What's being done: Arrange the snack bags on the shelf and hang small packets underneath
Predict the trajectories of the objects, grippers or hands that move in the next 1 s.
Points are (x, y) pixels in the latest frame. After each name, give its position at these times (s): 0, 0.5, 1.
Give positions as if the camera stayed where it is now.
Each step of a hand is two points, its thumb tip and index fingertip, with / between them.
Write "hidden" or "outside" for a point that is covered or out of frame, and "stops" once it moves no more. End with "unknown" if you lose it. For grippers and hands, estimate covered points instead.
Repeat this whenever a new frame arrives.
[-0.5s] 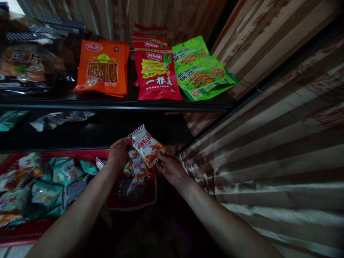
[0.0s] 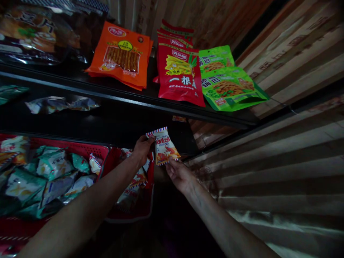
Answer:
small white and orange snack packet: (163, 146) (163, 148) (171, 144)
left hand: (156, 138)/(154, 137) (161, 140)/(160, 140) (169, 135)/(168, 136)
right hand: (168, 158)/(172, 158) (168, 161)/(170, 161) (184, 152)/(185, 151)

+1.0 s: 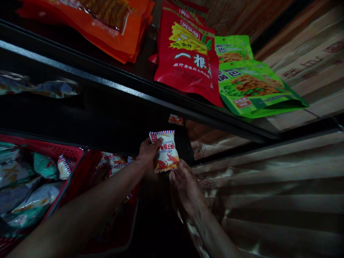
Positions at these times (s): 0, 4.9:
small white and orange snack packet: (164, 151) (178, 131)
left hand: (163, 140)/(161, 140) (175, 126)/(174, 121)

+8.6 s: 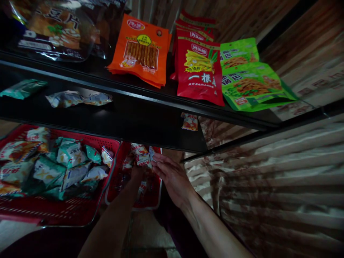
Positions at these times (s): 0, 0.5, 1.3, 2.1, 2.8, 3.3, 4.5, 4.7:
small white and orange snack packet: hidden (141, 167) (151, 166) (155, 186) (150, 181) (147, 165) (149, 156) (148, 160)
right hand: (156, 162)/(156, 156) (165, 159)/(167, 153) (155, 156)/(151, 157) (155, 164)/(152, 166) (160, 161)/(156, 162) (163, 157)/(157, 155) (157, 171)/(156, 158) (159, 167)/(158, 158)

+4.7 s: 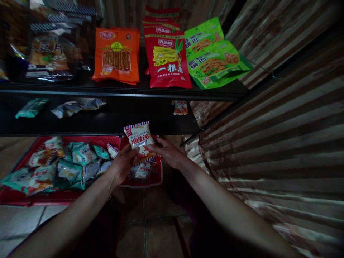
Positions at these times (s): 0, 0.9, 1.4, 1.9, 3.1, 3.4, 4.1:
small white and orange snack packet: (140, 142) (148, 149) (152, 142) (153, 142) (139, 131) (136, 136) (131, 139)
left hand: (141, 148)/(140, 143) (146, 155)/(144, 146) (144, 156)/(144, 153) (144, 155)/(143, 155) (135, 147)/(136, 145) (129, 140)/(134, 140) (129, 138)/(129, 133)
right hand: (148, 145)/(148, 140) (161, 131)/(162, 132) (166, 129)/(168, 129) (168, 128)/(170, 128) (148, 142)/(149, 140) (148, 143)/(149, 140) (138, 154)/(141, 152)

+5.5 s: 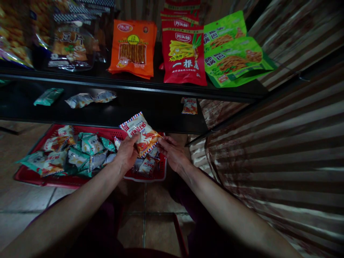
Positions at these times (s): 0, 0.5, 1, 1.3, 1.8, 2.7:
small white and orange snack packet: (141, 134) (144, 137) (149, 136) (146, 136) (146, 136) (161, 157)
left hand: (139, 133)/(141, 130) (140, 136)/(142, 135) (143, 137)/(147, 139) (144, 136)/(147, 139) (151, 147)/(147, 138) (160, 167)/(160, 148)
right hand: (158, 139)/(162, 141) (160, 138)/(164, 139) (158, 143)/(156, 144) (153, 149)/(148, 150) (142, 163)/(140, 163) (166, 138)/(165, 137)

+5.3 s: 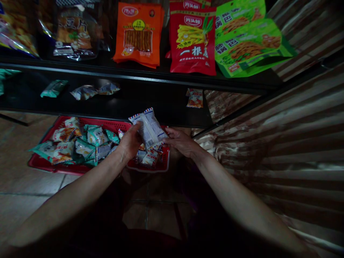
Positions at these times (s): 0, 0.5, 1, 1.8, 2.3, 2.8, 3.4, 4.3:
small white and orange snack packet: (149, 130) (149, 130) (151, 131) (151, 129) (154, 132) (163, 124) (156, 130) (162, 126)
left hand: (139, 122)/(144, 122) (136, 121)/(141, 122) (137, 123)/(141, 123) (136, 125)/(140, 124) (141, 124)/(145, 125) (143, 122)/(147, 122) (143, 125)/(146, 125) (155, 132)/(157, 133)
right hand: (161, 141)/(158, 132) (162, 143)/(158, 133) (164, 143)/(160, 133) (164, 139)/(160, 127) (155, 148)/(152, 128) (168, 126)/(166, 121) (167, 130)/(163, 129) (173, 130)/(173, 132)

